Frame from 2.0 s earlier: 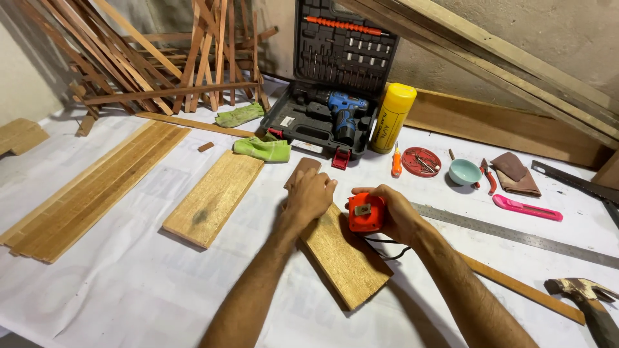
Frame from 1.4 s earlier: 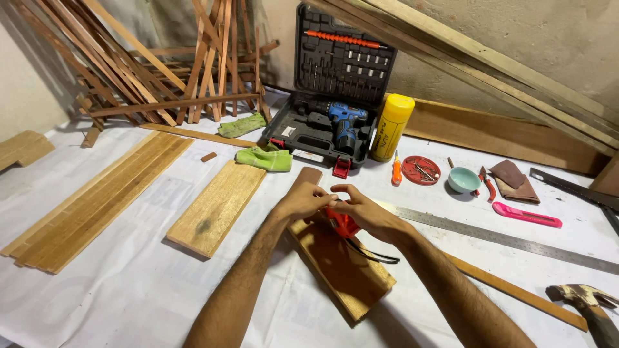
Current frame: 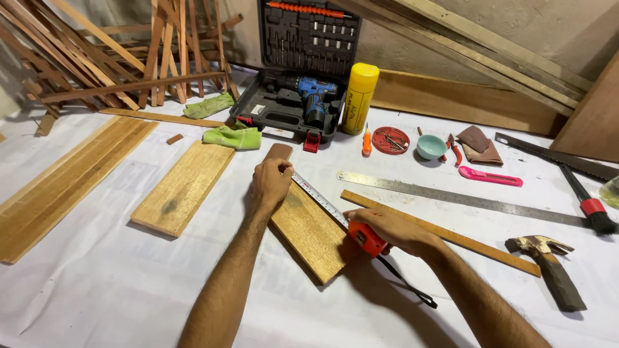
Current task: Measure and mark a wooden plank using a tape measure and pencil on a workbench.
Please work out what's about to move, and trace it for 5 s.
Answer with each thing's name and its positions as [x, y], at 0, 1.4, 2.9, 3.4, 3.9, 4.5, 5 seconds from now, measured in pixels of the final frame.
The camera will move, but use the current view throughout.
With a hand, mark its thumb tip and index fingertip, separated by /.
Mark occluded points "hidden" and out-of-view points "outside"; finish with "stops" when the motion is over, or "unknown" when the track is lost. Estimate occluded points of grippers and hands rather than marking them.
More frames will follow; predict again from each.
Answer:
red tape measure: [367, 238] [390, 236] [382, 220] [367, 222] [374, 230] [377, 234] [380, 234]
short wooden plank: [308, 230] [302, 209] [293, 220] [289, 224] [292, 220] stops
left hand: [290, 170]/[289, 168] [338, 191]/[322, 197] [348, 211]/[320, 202] [335, 200]/[317, 198] [333, 202]/[317, 200] [346, 221]/[323, 205] [346, 220]/[323, 204]
right hand: [355, 213]/[347, 219] [378, 223]/[370, 223] [364, 211]/[361, 213] [351, 204]/[357, 218] [358, 211]/[351, 216] [363, 215]/[357, 221] [365, 218]/[357, 219]

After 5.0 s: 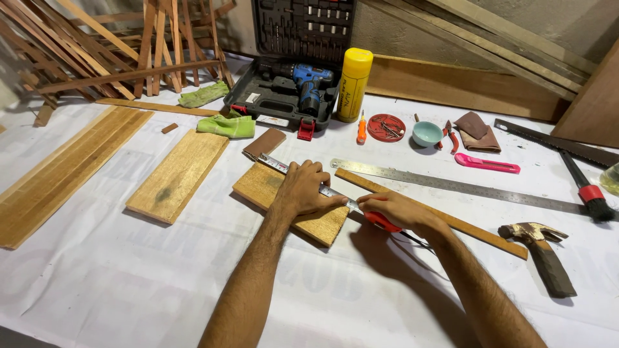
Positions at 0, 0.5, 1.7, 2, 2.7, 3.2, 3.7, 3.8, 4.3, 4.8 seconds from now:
red tape measure: [381, 219] [380, 219] [373, 245] [378, 243] [377, 242] [385, 233] [425, 202] [439, 194] [530, 177] [566, 171]
left hand: [347, 206]/[324, 190] [347, 207]/[324, 192] [336, 247]/[327, 200] [341, 246]/[329, 199] [339, 245]/[329, 197] [337, 224]/[329, 207] [394, 191]/[384, 175] [417, 185]/[408, 168] [498, 165]/[501, 155] [554, 192]/[562, 147]
right hand: [366, 204]/[358, 205] [366, 206]/[360, 206] [353, 226]/[356, 238] [361, 228]/[359, 237] [360, 227]/[356, 233] [368, 215]/[363, 224] [404, 191]/[402, 185] [422, 187]/[422, 179] [518, 188]/[525, 160] [551, 179]/[565, 156]

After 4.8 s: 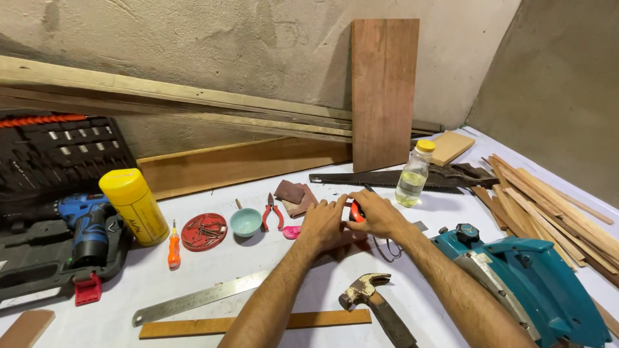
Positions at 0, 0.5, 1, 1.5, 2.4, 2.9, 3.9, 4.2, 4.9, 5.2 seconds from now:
left hand: [357, 235]/[344, 195] [345, 228]/[349, 213] [330, 241]/[333, 225] [244, 293]/[242, 272] outside outside outside outside outside outside
right hand: [348, 226]/[350, 201] [353, 221]/[354, 197] [341, 232]/[341, 208] [249, 291]/[244, 261] outside outside outside outside outside [164, 339]/[165, 345]

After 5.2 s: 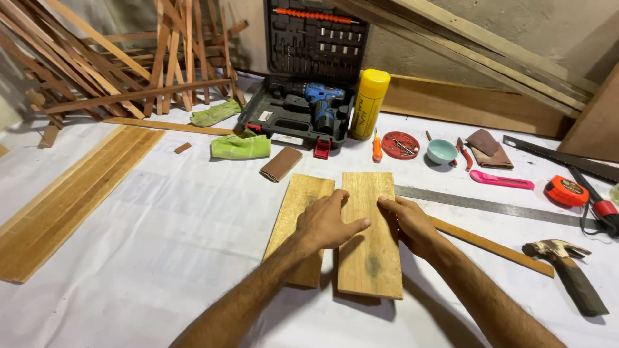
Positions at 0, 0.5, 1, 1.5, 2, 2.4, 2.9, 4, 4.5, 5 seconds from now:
short wooden plank: [298, 228] [298, 228] [303, 236] [301, 239] [303, 238] [303, 239] [293, 231] [294, 244] [295, 245] [286, 228]
short wooden plank with dark knot: [369, 234] [365, 242] [358, 237] [359, 237] [352, 238] [355, 240] stops
thin wooden strip: [459, 234] [459, 234] [459, 234] [459, 234] [459, 234] [459, 234] [455, 234] [421, 226] [415, 219] [447, 222]
left hand: [368, 225]/[344, 197] [358, 227]/[342, 213] [335, 186]/[338, 177] [336, 190]/[341, 180] [335, 187]/[339, 181] [335, 188]/[338, 182] [372, 208]/[355, 186] [315, 191]/[313, 177] [344, 222]/[325, 191] [324, 182]/[319, 171]
right hand: [384, 199]/[377, 205] [377, 210]/[371, 220] [366, 205]/[369, 217] [365, 210]/[379, 219] [364, 214]/[371, 209] [364, 215]/[373, 212] [404, 215]/[403, 210] [362, 206]/[369, 194] [359, 208]/[364, 197] [389, 209]/[390, 196]

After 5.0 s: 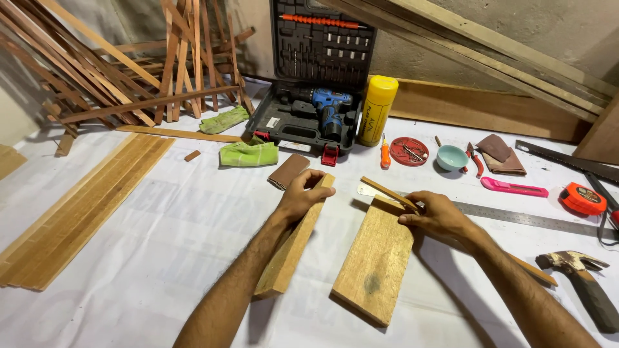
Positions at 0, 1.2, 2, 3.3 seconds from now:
thin wooden strip: [458, 231] [408, 214] [407, 212] [384, 205]
left hand: [333, 190]/[328, 179] [319, 171]/[326, 170] [316, 170]/[318, 166] [302, 176]/[309, 172]
right hand: [399, 217]/[400, 204] [357, 199]/[355, 184] [356, 203]/[356, 178] [339, 194]/[330, 179]

